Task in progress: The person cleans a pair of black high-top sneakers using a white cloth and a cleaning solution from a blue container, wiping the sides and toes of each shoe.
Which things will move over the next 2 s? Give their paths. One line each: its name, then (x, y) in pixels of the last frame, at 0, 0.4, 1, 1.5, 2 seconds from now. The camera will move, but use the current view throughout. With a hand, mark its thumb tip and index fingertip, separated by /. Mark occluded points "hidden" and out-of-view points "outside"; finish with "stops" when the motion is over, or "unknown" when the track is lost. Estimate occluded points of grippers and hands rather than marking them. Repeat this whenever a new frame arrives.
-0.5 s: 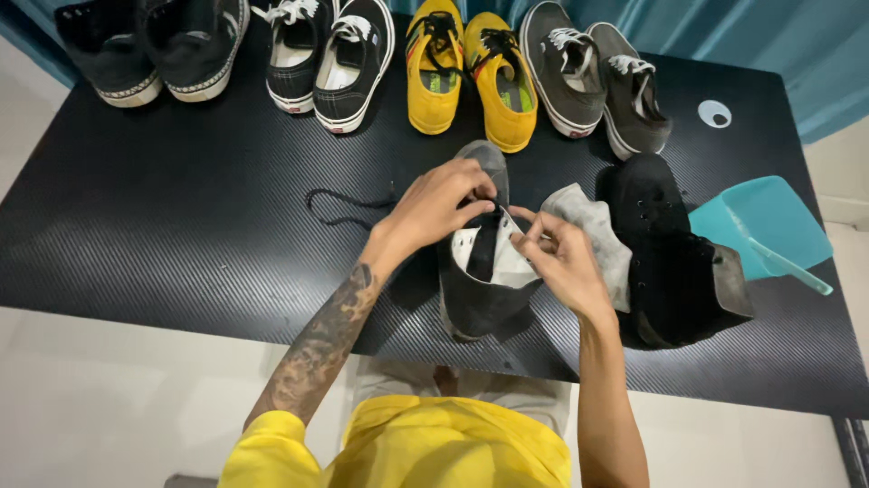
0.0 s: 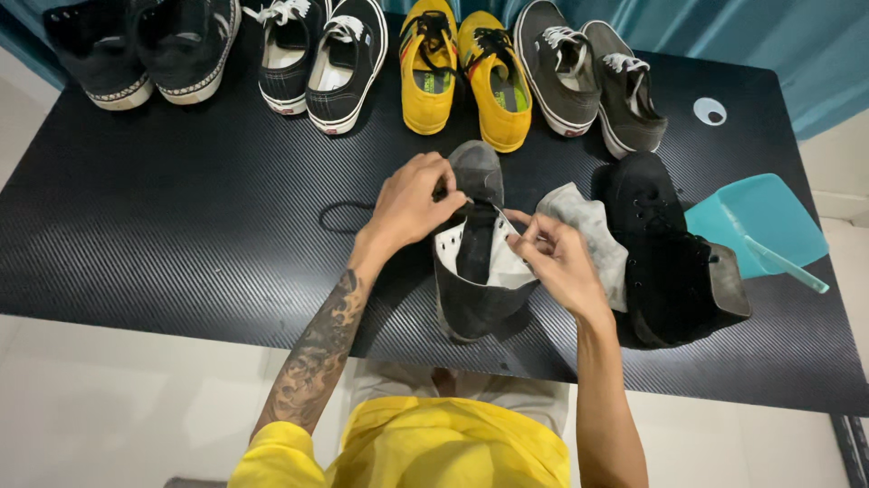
left hand: (464, 199)/(447, 194) (488, 201)/(487, 191) (486, 184)/(483, 186) (496, 192)/(488, 200) (496, 177)/(491, 189)
right hand: (505, 242)/(514, 255) (507, 245)/(515, 253) (506, 228)/(509, 229) (507, 232)/(512, 235) (504, 233)/(509, 237)

